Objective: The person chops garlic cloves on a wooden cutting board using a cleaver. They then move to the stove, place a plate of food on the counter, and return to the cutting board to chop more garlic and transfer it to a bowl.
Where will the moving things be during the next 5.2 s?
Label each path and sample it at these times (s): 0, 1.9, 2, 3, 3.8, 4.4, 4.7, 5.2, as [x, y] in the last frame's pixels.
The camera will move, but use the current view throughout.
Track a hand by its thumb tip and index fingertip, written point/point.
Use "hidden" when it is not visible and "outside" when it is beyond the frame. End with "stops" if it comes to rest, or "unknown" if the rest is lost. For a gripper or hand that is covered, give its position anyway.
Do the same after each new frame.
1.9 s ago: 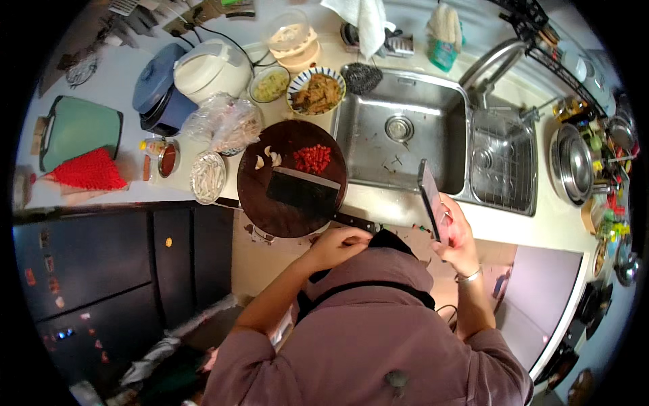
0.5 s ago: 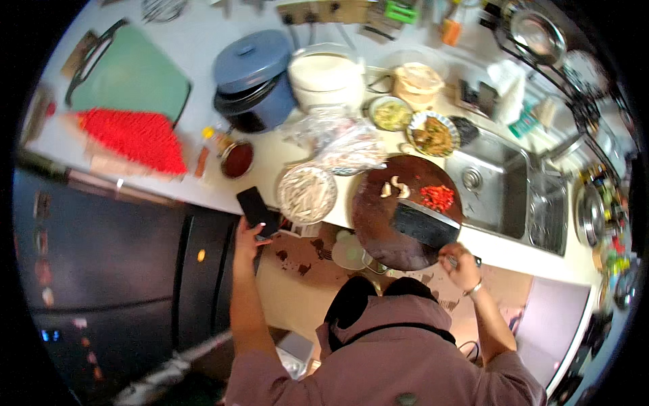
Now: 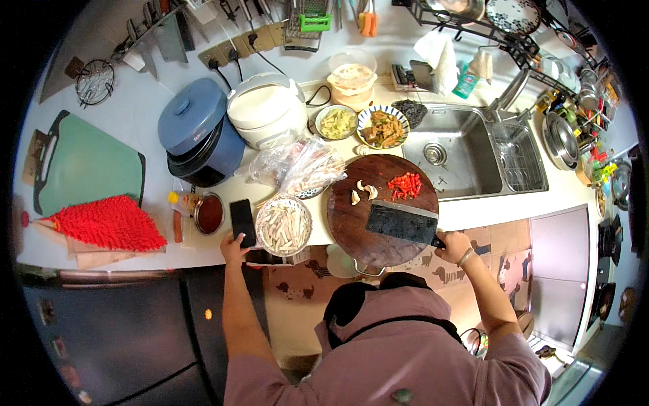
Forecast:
cleaver: [404, 222] [417, 225] [410, 230] [406, 230] [429, 217] [426, 216] [424, 216] [421, 219]
garlic clove: [372, 194] hidden hidden hidden [389, 210] [393, 203] [388, 212] [388, 212]
left hand: [243, 234]/[238, 231] [364, 228]/[362, 208] [365, 227]/[362, 208] [359, 225]/[353, 209] [385, 207]/[385, 203] [388, 213]/[391, 209] [383, 220]/[383, 217] [379, 215]/[380, 214]
right hand: [439, 249]/[441, 239] [422, 271]/[434, 269] [419, 272]/[432, 270] [420, 267]/[433, 265] [451, 245]/[445, 266] [445, 250]/[437, 270] [441, 250]/[434, 270] [439, 252]/[432, 271]

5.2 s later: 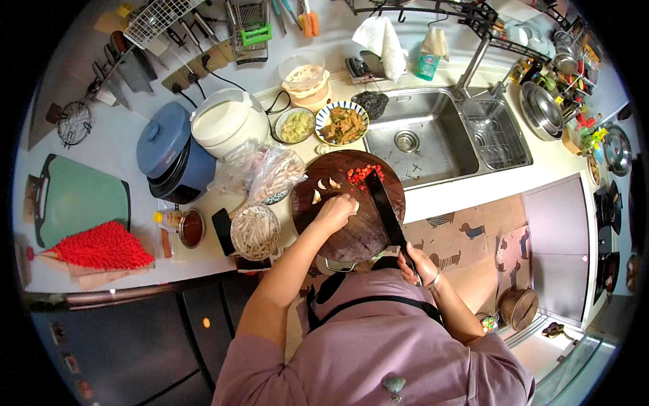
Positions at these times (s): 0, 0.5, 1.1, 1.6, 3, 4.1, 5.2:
cleaver: [384, 210] [387, 210] [399, 205] [383, 209] [396, 210] [392, 214] [388, 213]
garlic clove: [356, 206] [346, 204] [346, 204] [346, 204] [369, 212] [362, 209] [352, 205]
left hand: [348, 211]/[349, 209] [337, 196]/[342, 200] [354, 185]/[353, 171] [336, 190]/[338, 180] [365, 221]/[361, 211] [362, 213]/[358, 211] [352, 207]/[345, 201]

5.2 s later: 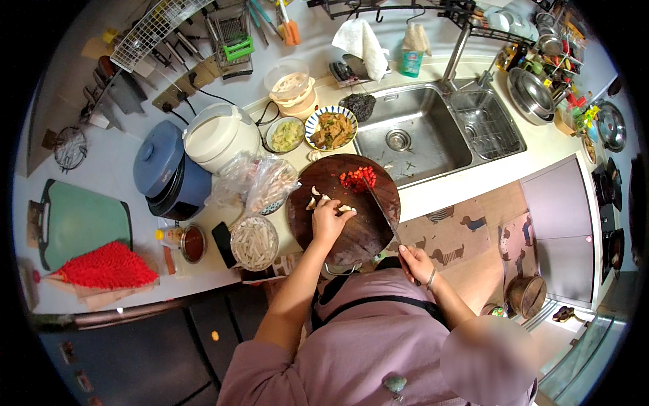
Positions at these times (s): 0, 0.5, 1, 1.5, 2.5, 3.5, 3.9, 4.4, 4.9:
cleaver: [383, 213] [384, 214] [383, 213] [389, 212] [388, 203] [390, 219] [393, 229] stops
garlic clove: [347, 209] [353, 216] [351, 211] [360, 224] [361, 223] [364, 221] [364, 218] [365, 218] [366, 224]
garlic clove: [324, 199] [326, 198] [326, 198] hidden hidden hidden hidden hidden [358, 217]
left hand: [347, 210]/[340, 206] [355, 226]/[354, 225] [349, 210]/[345, 210] [355, 195]/[354, 191] [366, 226]/[356, 210] [365, 226]/[361, 218] [366, 225]/[365, 223] [367, 225]/[365, 223] [355, 224]/[355, 218]
right hand: [401, 246]/[404, 263] [401, 249]/[405, 266] [402, 249]/[406, 265] [407, 247]/[409, 264] [408, 245]/[410, 263] [412, 245]/[413, 239] [417, 253]/[421, 252] stops

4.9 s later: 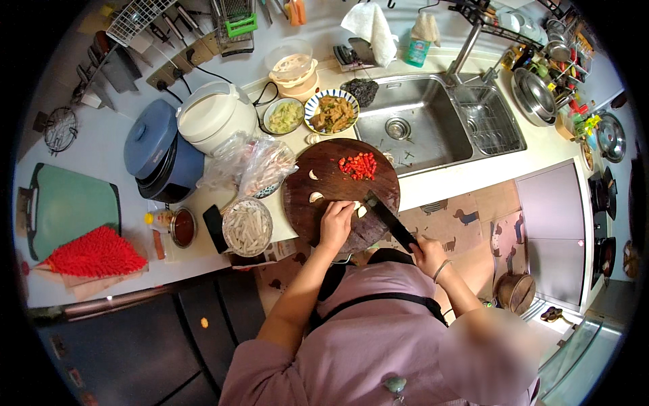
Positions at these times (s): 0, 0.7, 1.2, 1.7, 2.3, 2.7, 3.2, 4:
cleaver: [389, 219] [381, 211] [406, 185] [384, 205] [373, 200] [370, 197] [366, 195] [379, 204]
left hand: [353, 211]/[354, 204] [360, 209]/[359, 204] [368, 212]/[363, 205] [366, 210]/[362, 203] [364, 211]/[361, 204] [363, 212]/[361, 204] [365, 213]/[361, 206] [374, 182]/[353, 163]
right hand: [412, 245]/[417, 244] [407, 240]/[409, 236] [431, 214]/[436, 216] [410, 232]/[413, 230] [402, 229]/[405, 223] [396, 226]/[398, 219] [392, 224]/[396, 219] [410, 220]/[404, 210]

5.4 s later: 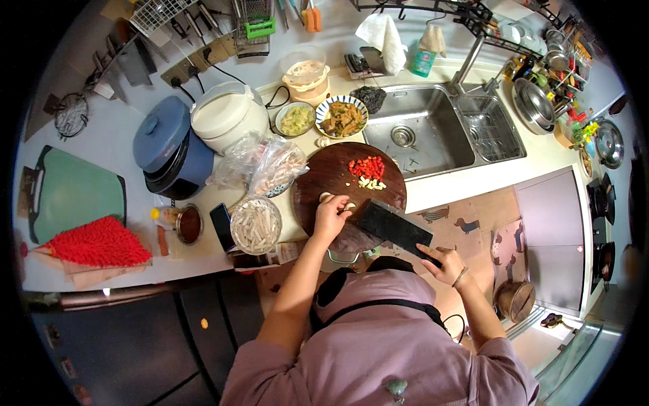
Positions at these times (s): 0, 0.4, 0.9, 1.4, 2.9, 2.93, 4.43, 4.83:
cleaver: [396, 226] [375, 218] [373, 218] [395, 199] [389, 194] [389, 194] [380, 204] [376, 207]
left hand: [348, 212]/[346, 198] [313, 213]/[312, 202] [310, 205]/[308, 195] [359, 213]/[354, 201] [339, 207]/[341, 206] [340, 206]/[341, 205] [341, 211]/[341, 209] [338, 210]/[336, 207]
right hand: [424, 261]/[419, 244] [396, 253]/[393, 237] [394, 252]/[390, 237] [415, 241]/[410, 229] [409, 237]/[404, 224] [408, 238]/[404, 224] [402, 241]/[396, 230] [400, 242]/[393, 233]

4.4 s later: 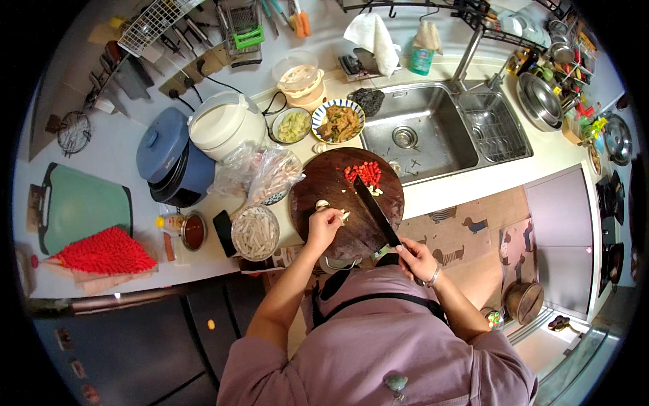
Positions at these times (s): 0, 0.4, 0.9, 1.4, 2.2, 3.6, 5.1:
cleaver: [376, 211] [372, 214] [377, 213] [364, 218] [387, 211] [383, 212] [367, 200]
garlic clove: [345, 216] [343, 215] [343, 215] [343, 214] [349, 220] [346, 213] [372, 190]
left hand: [339, 217]/[339, 215] [335, 216]/[332, 214] [358, 164]/[361, 140] [346, 220]/[342, 211] [355, 213]/[349, 201] [352, 217]/[343, 212] [332, 199]/[329, 194]
right hand: [398, 249]/[393, 236] [396, 249]/[390, 240] [399, 246]/[399, 240] [392, 246]/[395, 242] [410, 241]/[412, 243] [404, 241]/[406, 243] [393, 225]/[398, 224]

